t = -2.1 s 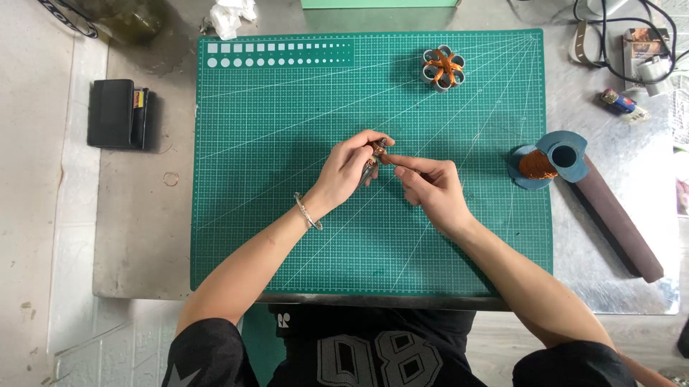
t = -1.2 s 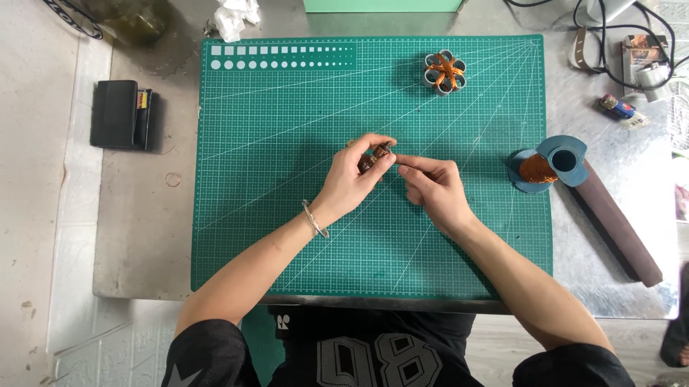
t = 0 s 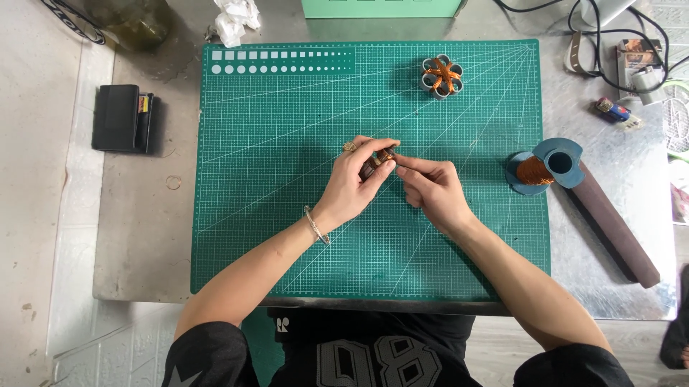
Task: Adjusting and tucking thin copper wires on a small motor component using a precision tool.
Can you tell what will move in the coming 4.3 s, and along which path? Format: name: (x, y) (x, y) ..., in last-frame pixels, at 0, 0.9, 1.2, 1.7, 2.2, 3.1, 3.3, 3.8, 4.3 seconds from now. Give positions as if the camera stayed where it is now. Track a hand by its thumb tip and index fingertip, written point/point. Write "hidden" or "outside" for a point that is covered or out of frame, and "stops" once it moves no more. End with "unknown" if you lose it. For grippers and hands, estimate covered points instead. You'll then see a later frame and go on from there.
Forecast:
small motor armature with copper windings: (376, 163) (377, 160) (376, 160) (374, 159) (376, 161) (392, 187) (394, 189) (392, 192) (380, 181)
left hand: (390, 162)/(395, 143) (388, 159)/(394, 152) (389, 159)/(393, 157) (387, 157)/(387, 163) (390, 158)/(387, 160) (406, 187)/(407, 178) (406, 192)/(407, 182) (405, 195)/(407, 183) (393, 183)/(396, 172)
right hand: (400, 172)/(390, 154) (400, 170)/(391, 156) (401, 171)/(391, 157) (401, 170)/(392, 158) (402, 168)/(396, 166) (418, 167)/(413, 174) (420, 164)/(416, 171) (425, 159)/(420, 166) (431, 154)/(428, 160)

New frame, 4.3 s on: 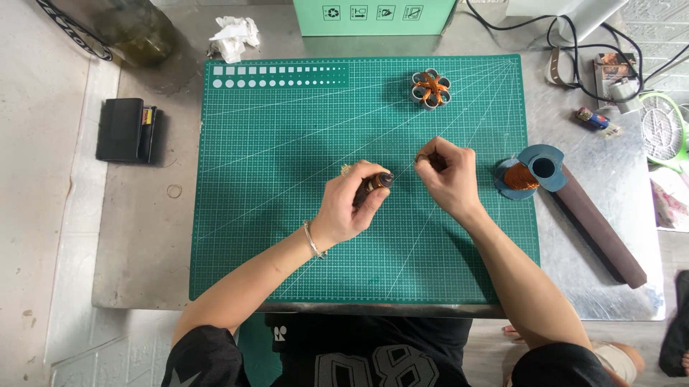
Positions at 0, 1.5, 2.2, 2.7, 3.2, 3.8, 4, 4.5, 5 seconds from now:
small motor armature with copper windings: (374, 185) (285, 175) (239, 196) (342, 169) (375, 169) (373, 169) (374, 170) (371, 169) (368, 169)
blue spool of copper wire: (527, 174) (529, 174) (525, 166) (508, 166) stops
left hand: (386, 187)/(388, 177) (294, 178)/(299, 155) (240, 201)/(247, 174) (345, 169)/(356, 169) (378, 163)/(386, 171) (380, 163)/(385, 167) (379, 166)/(386, 168) (377, 163)/(384, 165) (375, 161)/(380, 164)
right hand: (423, 161)/(419, 166) (445, 144)/(440, 148) (461, 134)/(456, 137) (410, 176)/(391, 149) (388, 172)/(380, 165) (388, 177)/(386, 171) (387, 173)/(386, 172) (393, 171)/(389, 172) (395, 171)/(388, 167)

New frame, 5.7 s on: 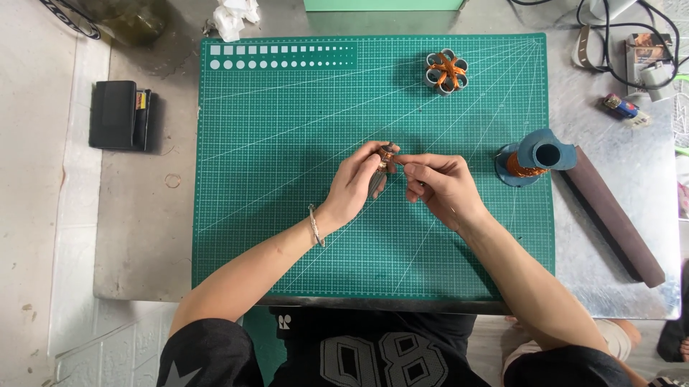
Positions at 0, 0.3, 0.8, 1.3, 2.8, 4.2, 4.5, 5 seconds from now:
left hand: (377, 154)/(397, 151) (379, 153)/(395, 154) (382, 159)/(391, 161) (371, 151)/(391, 156) (371, 149)/(391, 159) (375, 152)/(395, 160) (379, 156)/(391, 159) (388, 163)/(387, 158)

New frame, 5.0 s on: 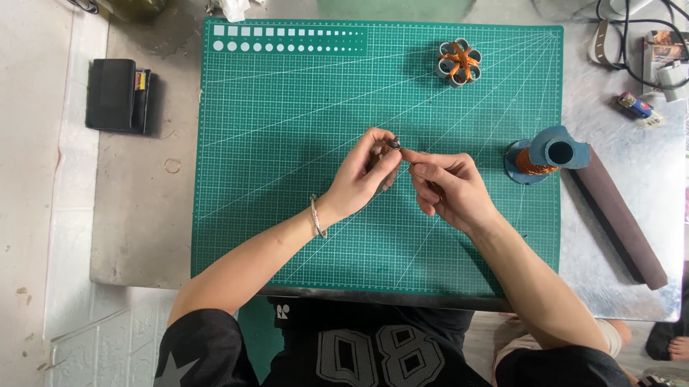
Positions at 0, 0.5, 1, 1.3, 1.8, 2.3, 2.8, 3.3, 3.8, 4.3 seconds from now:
left hand: (398, 155)/(397, 150) (387, 148)/(404, 152) (392, 153)/(397, 147) (380, 143)/(405, 150) (388, 151)/(400, 148) (393, 153)/(395, 146) (391, 151)/(396, 143) (385, 150)/(396, 159) (384, 148)/(391, 160) (378, 140)/(397, 160)

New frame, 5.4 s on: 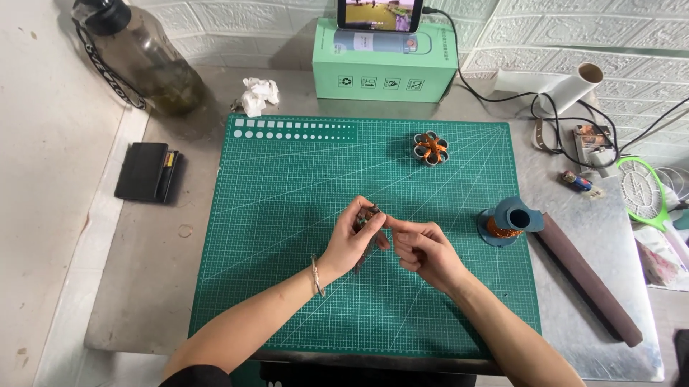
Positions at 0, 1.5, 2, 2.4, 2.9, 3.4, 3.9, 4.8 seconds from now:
left hand: (383, 216)/(379, 218) (379, 218)/(386, 212) (380, 217)/(385, 212) (380, 217)/(384, 211) (379, 214)/(386, 213) (371, 210)/(386, 214) (369, 211)/(382, 212) (364, 207)/(384, 213)

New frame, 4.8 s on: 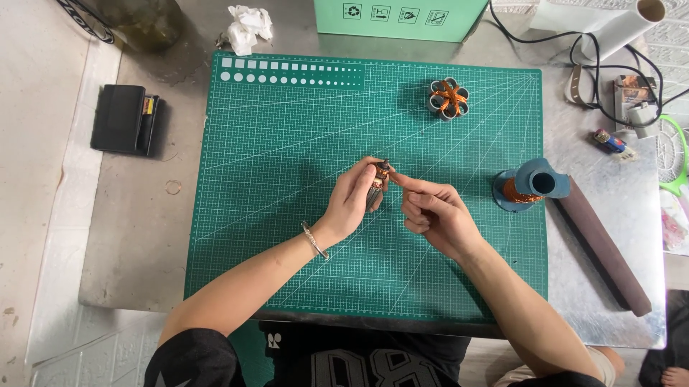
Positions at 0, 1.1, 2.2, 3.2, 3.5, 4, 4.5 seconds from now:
left hand: (371, 166)/(393, 174) (385, 175)/(390, 171) (380, 173)/(384, 171) stops

